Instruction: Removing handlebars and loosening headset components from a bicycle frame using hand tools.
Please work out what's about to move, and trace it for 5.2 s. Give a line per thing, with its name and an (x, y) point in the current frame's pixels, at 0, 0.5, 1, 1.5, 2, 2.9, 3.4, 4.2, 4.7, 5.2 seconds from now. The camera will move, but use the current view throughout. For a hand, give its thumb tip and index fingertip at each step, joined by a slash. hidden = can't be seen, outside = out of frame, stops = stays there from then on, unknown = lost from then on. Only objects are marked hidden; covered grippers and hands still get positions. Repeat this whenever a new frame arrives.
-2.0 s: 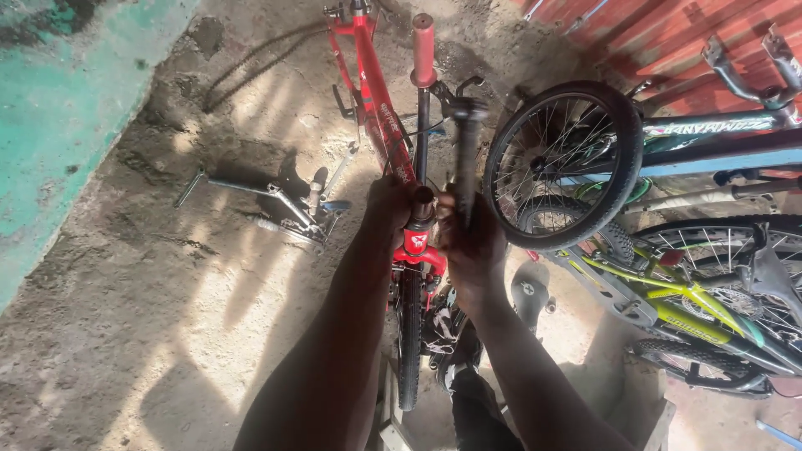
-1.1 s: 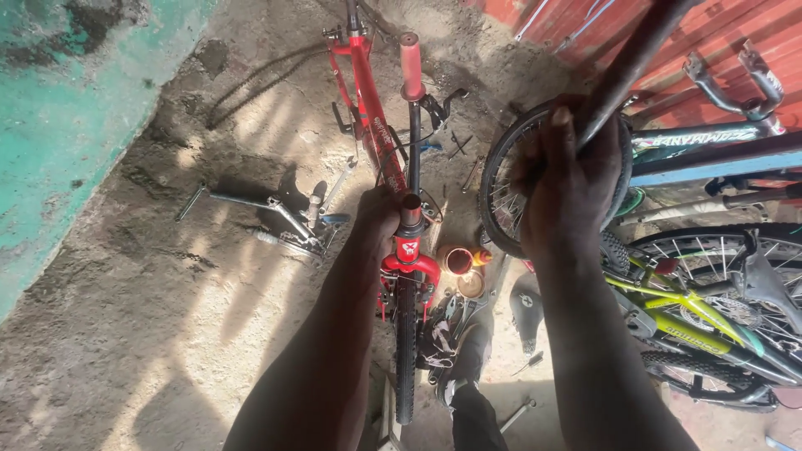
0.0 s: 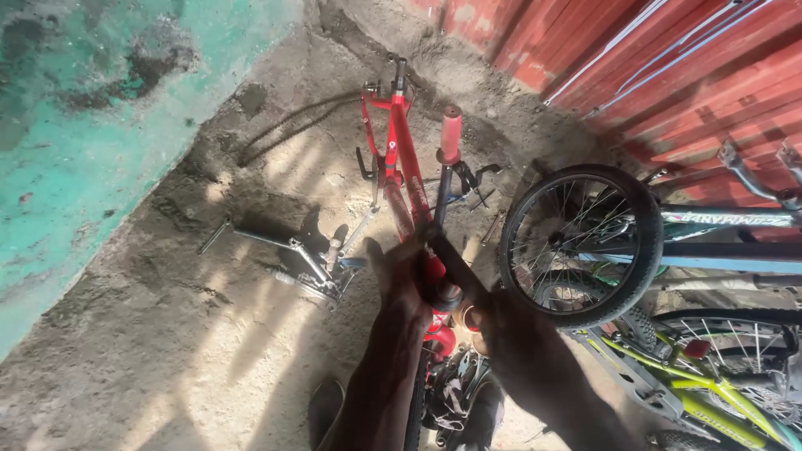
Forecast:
red bicycle frame with fork and front wheel: (430, 282) (431, 288) (434, 301) (438, 298) (442, 289) (437, 312) (430, 337) (421, 358) (423, 363) (421, 342)
dark metal seat post: (456, 269) (517, 218) (559, 188) (499, 262) (461, 291) (531, 282) (488, 273) (477, 301) (465, 356) (447, 357)
left hand: (363, 242)/(427, 248) (355, 250)/(423, 265) (355, 249)/(431, 258) (354, 249)/(427, 265) (359, 261)/(442, 255) (394, 249)/(444, 260) (418, 284)/(446, 284) (452, 311)/(450, 301) (435, 351)/(414, 321) (416, 334)/(420, 326)
right hand: (487, 307)/(479, 317) (538, 287)/(522, 297) (549, 264)/(553, 278) (533, 298)/(516, 293) (488, 334)/(495, 334) (506, 331)/(514, 337) (440, 328)/(455, 307) (464, 319)/(455, 310) (451, 374)/(454, 371) (431, 374)/(432, 369)

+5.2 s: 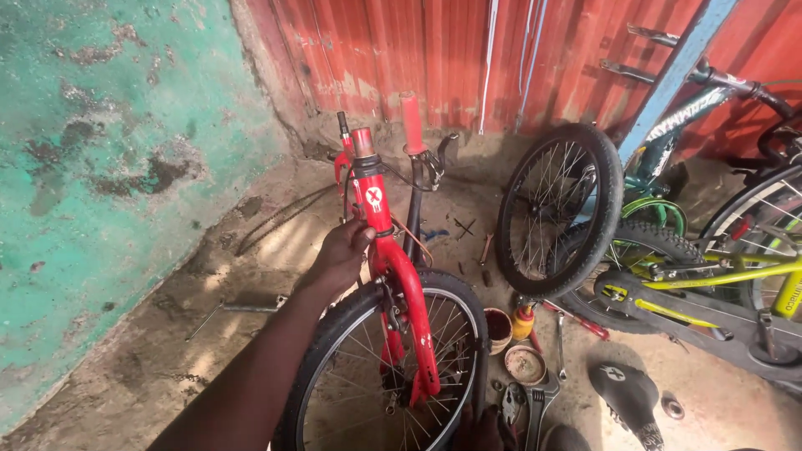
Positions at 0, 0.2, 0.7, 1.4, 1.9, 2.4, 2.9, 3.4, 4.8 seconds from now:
red bicycle frame with fork and front wheel: (386, 251) (387, 250) (387, 255) (408, 241) (408, 241) (400, 244) (391, 249) (394, 255) (380, 252)
left hand: (372, 229)/(380, 232) (371, 234)/(381, 230) (372, 240)/(383, 235) (401, 233)/(403, 232) (401, 238)/(400, 230) (379, 124)/(384, 140) (372, 120)/(376, 136) (373, 120)/(377, 137) (362, 132)/(374, 142)
right hand: (465, 409)/(469, 409) (462, 420)/(471, 419) (419, 321)/(416, 328) (456, 291)/(446, 317) (456, 292)/(444, 321) (451, 293)/(438, 319) (446, 292)/(433, 317) (449, 295)/(436, 318) (414, 276)/(400, 286)

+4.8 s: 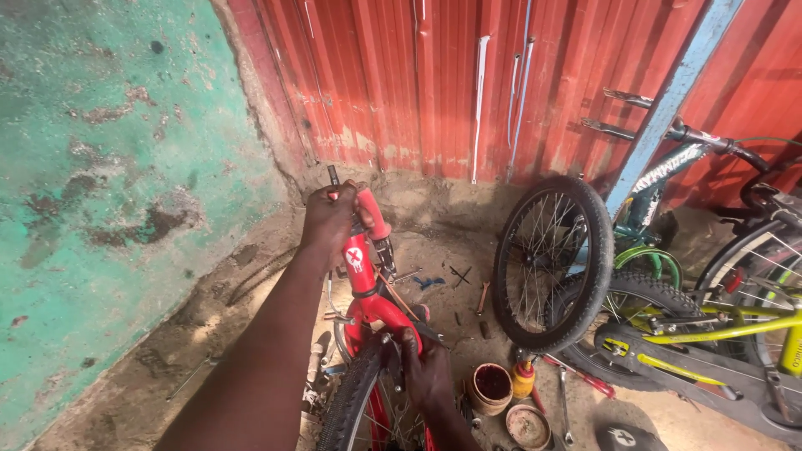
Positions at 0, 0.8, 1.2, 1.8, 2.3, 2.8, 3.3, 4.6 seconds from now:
red bicycle frame with fork and front wheel: (370, 303) (360, 306) (367, 306) (353, 312) (324, 325) (343, 313) stops
small dark metal sleeve: (485, 331) (485, 331) (485, 331) (485, 331) (485, 331) (485, 331) (485, 331) (481, 352)
left hand: (354, 187)/(365, 196) (345, 193)/(348, 191) (349, 191)/(356, 193) (322, 189)/(333, 209) (282, 213)/(290, 217) (315, 207)/(319, 186) (315, 208)/(326, 192) (443, 411)/(447, 402)
right hand: (404, 328)/(390, 338) (395, 330)/(387, 343) (400, 328)/(387, 338) (394, 326)/(383, 359) (360, 330)/(343, 331) (395, 325)/(372, 357) (390, 331)/(372, 367) (486, 356)/(476, 345)

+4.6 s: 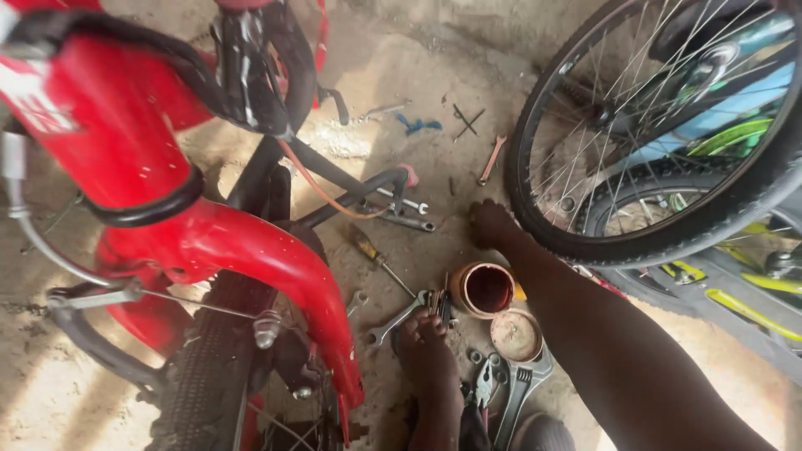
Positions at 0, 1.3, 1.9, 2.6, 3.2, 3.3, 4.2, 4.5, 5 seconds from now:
small dark metal sleeve: (480, 232) hidden (519, 438) outside outside outside hidden hidden hidden
left hand: (423, 325)/(429, 311) (424, 356)/(430, 354) (490, 411)/(456, 402) outside outside outside unknown
right hand: (483, 235)/(472, 219) (441, 389)/(456, 396) outside/(520, 432) outside outside outside unknown

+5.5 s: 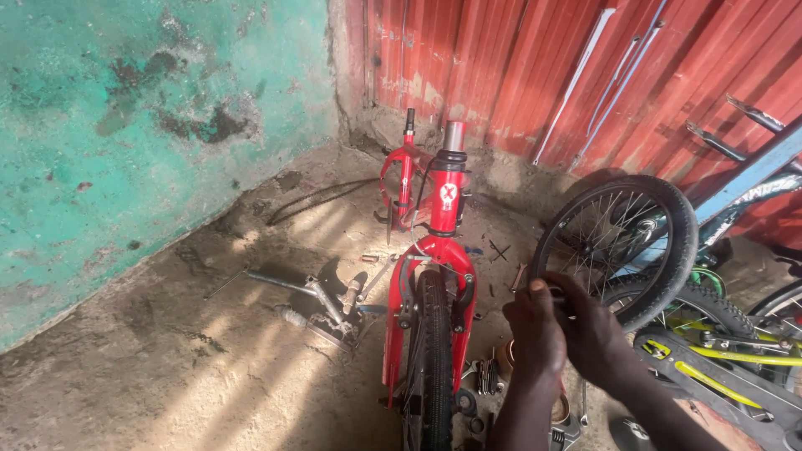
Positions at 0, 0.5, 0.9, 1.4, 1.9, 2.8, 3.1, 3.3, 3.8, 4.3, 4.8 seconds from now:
dark metal seat post: (541, 326) (532, 318) (360, 201) (365, 229) (328, 293) (326, 297) (319, 263) (323, 251) (483, 256) (568, 252) (514, 263)
small rusty metal shim: (370, 258) (370, 258) (370, 258) (370, 258) hidden hidden hidden hidden (497, 187) (573, 210) (567, 202)
left hand: (538, 278)/(567, 294) (503, 238)/(512, 251) (295, 133)/(356, 149) (307, 214)/(327, 225) (308, 245)/(323, 256) (298, 251)/(309, 265) (297, 213)/(299, 221) (323, 196)/(323, 196) (520, 231)/(491, 211) (613, 259)/(579, 207) (550, 224)/(518, 189)
right hand: (555, 310)/(543, 284) (550, 243)/(549, 220) (349, 157)/(358, 135) (344, 202)/(343, 201) (352, 255)/(348, 261) (332, 266)/(332, 260) (307, 221)/(305, 216) (317, 186)/(303, 190) (523, 198)/(491, 170) (599, 226)/(575, 205) (582, 218)/(577, 195)

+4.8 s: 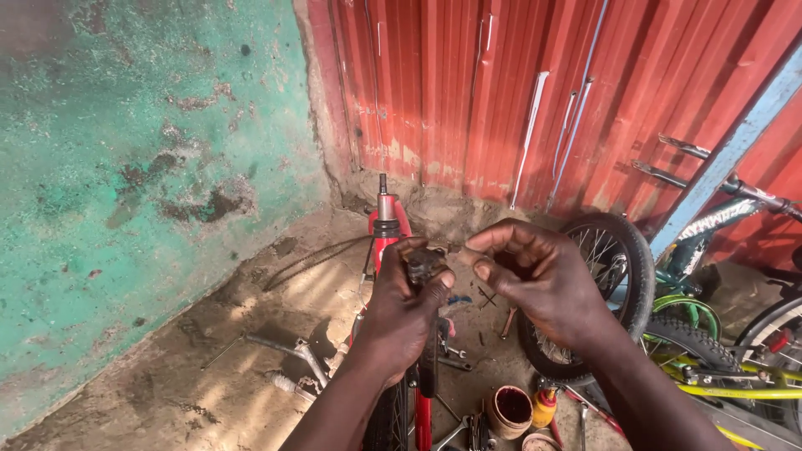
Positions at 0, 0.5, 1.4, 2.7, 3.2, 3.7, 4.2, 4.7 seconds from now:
dark metal seat post: (429, 313) (417, 293) (447, 335) (399, 290) (398, 270) (386, 273) (413, 316) (433, 326)
small rusty metal shim: (466, 257) (440, 269) (457, 278) hidden hidden hidden hidden hidden
left hand: (451, 277)/(431, 248) (436, 281)/(411, 239) (449, 282)/(437, 240) (332, 223)/(379, 234) (325, 215)/(397, 215) (322, 218)/(396, 228) (393, 235)/(422, 247) (417, 241)/(443, 251)
right hand: (473, 271)/(467, 251) (437, 284)/(440, 263) (466, 293)/(441, 242) (400, 315)/(413, 328) (401, 306)/(411, 317) (400, 300)/(398, 331) (441, 258)/(435, 234) (447, 267)/(440, 241)

